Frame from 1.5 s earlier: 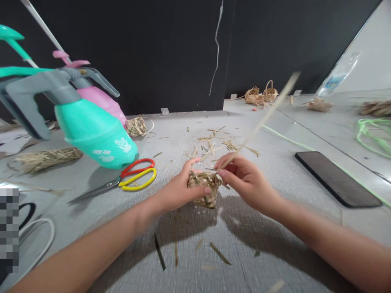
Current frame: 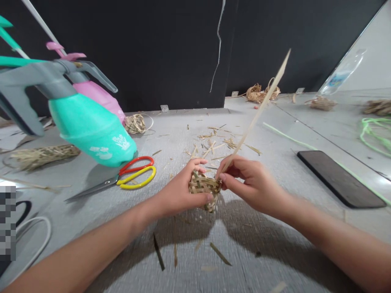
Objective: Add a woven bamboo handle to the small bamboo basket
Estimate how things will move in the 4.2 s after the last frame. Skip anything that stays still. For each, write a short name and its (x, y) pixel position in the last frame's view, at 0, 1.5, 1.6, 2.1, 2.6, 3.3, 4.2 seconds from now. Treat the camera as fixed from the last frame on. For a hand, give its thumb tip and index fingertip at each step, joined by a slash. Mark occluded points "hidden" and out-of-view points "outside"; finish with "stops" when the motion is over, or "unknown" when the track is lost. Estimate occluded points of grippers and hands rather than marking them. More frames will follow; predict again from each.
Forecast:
small woven bamboo basket: (205, 190) (206, 190) (206, 190) (207, 190) (205, 195) (205, 198) (207, 198)
long pale bamboo handle strip: (255, 119) (274, 115) (265, 113) (220, 113) (237, 126) (229, 128) (274, 135)
left hand: (214, 199)/(208, 165) (215, 201)/(204, 166) (215, 201)/(205, 166) (216, 203)/(206, 168) (213, 202)/(212, 178) (212, 205)/(208, 183) (211, 203)/(208, 183)
right hand: (218, 177)/(219, 182) (220, 179)/(221, 182) (219, 179)/(219, 182) (219, 181)/(220, 187) (218, 186)/(214, 187) (217, 191)/(217, 196) (219, 185)/(219, 189)

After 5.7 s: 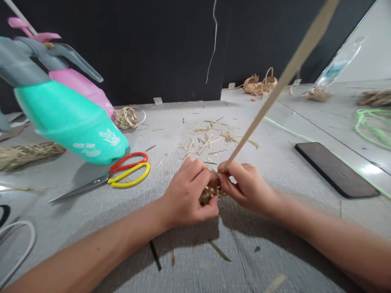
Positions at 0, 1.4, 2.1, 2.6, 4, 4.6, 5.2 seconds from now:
small woven bamboo basket: (210, 192) (204, 181) (203, 184) (192, 190) (214, 201) (212, 197) (210, 197)
long pale bamboo handle strip: (266, 108) (242, 128) (244, 138) (238, 151) (245, 143) (238, 147) (238, 147)
left hand: (212, 194)/(213, 189) (207, 191)/(206, 159) (212, 196)/(205, 161) (199, 187)/(206, 167) (197, 169)/(223, 186) (197, 166)/(220, 183) (197, 165)/(220, 182)
right hand: (220, 175)/(223, 182) (216, 165)/(218, 169) (216, 162)/(219, 170) (277, 136)/(262, 128) (236, 159)/(241, 169) (231, 160)/(236, 170) (231, 159)/(236, 171)

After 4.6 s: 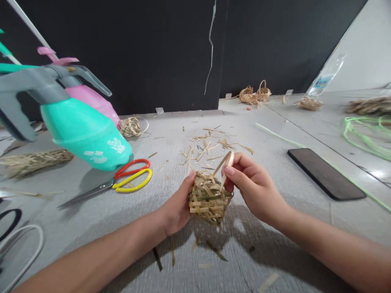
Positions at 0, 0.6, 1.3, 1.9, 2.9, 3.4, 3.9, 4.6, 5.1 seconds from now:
small woven bamboo basket: (209, 199) (208, 199) (207, 196) (204, 196) (200, 193) (207, 188) (204, 183) (205, 194) (208, 195)
long pale bamboo handle strip: (230, 153) (230, 153) (229, 156) (238, 155) (232, 163) (233, 154) (231, 160) (227, 192) (225, 188)
left hand: (196, 170)/(217, 186) (196, 170)/(217, 186) (193, 168)/(218, 185) (193, 173)/(215, 184) (190, 178)/(212, 179) (196, 181)/(205, 167) (211, 189)/(202, 169) (213, 201)/(211, 177) (216, 201)/(210, 178)
right hand: (224, 165)/(229, 173) (224, 164)/(229, 174) (222, 165)/(226, 173) (227, 174)/(229, 184) (219, 195)/(222, 205) (221, 169)/(224, 177) (217, 172)/(219, 182) (231, 192)/(238, 203) (228, 196)/(223, 191)

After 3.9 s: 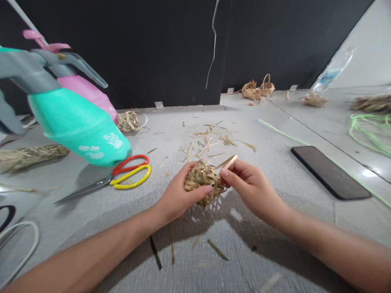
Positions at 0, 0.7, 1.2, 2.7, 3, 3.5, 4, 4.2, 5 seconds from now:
small woven bamboo basket: (205, 181) (206, 192) (209, 193) (210, 185) (208, 187) (208, 186) (209, 189) (209, 191) (210, 193)
long pale bamboo handle strip: (234, 158) (230, 192) (227, 187) (224, 166) (222, 162) (223, 159) (226, 177) (225, 182) (226, 185)
left hand: (213, 188)/(203, 167) (215, 200)/(212, 175) (217, 200)/(211, 176) (211, 185)/(208, 170) (217, 196)/(206, 169) (216, 198)/(207, 170) (212, 192)/(209, 173) (211, 195)/(210, 174) (213, 201)/(211, 177)
right hand: (219, 170)/(222, 180) (234, 191)/(241, 203) (230, 195)/(225, 189) (224, 192)/(217, 176) (226, 194)/(217, 179) (226, 191)/(216, 178) (226, 187)/(219, 171) (228, 190)/(220, 177) (227, 190)/(221, 180)

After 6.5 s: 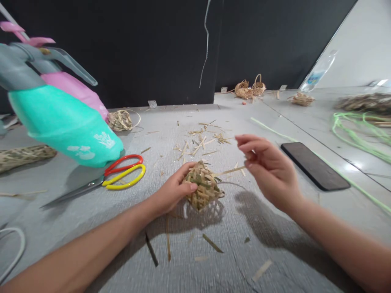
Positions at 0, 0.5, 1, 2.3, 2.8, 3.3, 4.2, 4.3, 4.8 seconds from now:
small woven bamboo basket: (202, 186) (197, 180) (199, 183) (208, 190) (209, 190) (210, 189) (205, 187) stops
long pale bamboo handle strip: (235, 169) (248, 159) (223, 182) (223, 185) (223, 187) (224, 184) (222, 181) (223, 179) (222, 182)
left hand: (199, 186)/(202, 168) (189, 175)/(198, 160) (195, 183)/(202, 167) (213, 207)/(215, 183) (213, 206)/(216, 185) (214, 207)/(215, 181) (209, 205)/(206, 168) (209, 203)/(204, 167) (207, 205)/(207, 168)
right hand: (247, 166)/(239, 158) (253, 150)/(249, 151) (225, 184)/(234, 197) (221, 187)/(227, 194) (223, 189)/(232, 192) (224, 185)/(220, 178) (224, 181)/(228, 191) (225, 179)/(229, 187) (223, 182)/(231, 193)

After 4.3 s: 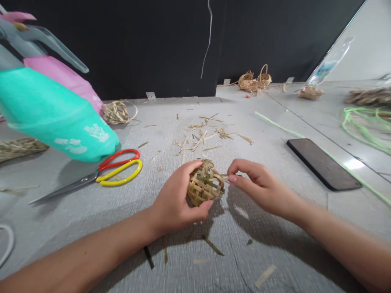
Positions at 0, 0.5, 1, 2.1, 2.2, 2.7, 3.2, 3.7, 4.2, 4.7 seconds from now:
small woven bamboo basket: (205, 185) (205, 186) (202, 171) (210, 189) (207, 186) (201, 186) (206, 192) (204, 191) (207, 176) (205, 184)
long pale bamboo handle strip: (225, 177) (224, 180) (219, 136) (217, 152) (219, 154) (220, 160) (223, 154) (222, 154) (213, 150) (208, 160)
left hand: (209, 202)/(204, 163) (207, 205)/(208, 165) (193, 170)/(194, 151) (207, 195)/(201, 153) (204, 185)/(198, 150) (194, 171)/(197, 152) (195, 167)/(212, 167) (194, 166)/(212, 168) (206, 186)/(194, 149) (209, 192)/(206, 162)
right hand: (227, 177)/(232, 186) (225, 181)/(234, 192) (229, 172)/(228, 142) (230, 164)/(224, 162) (232, 163)/(227, 160) (226, 164)/(228, 174) (227, 173)/(233, 183) (224, 173)/(230, 185) (216, 188)/(210, 156) (221, 174)/(212, 171)

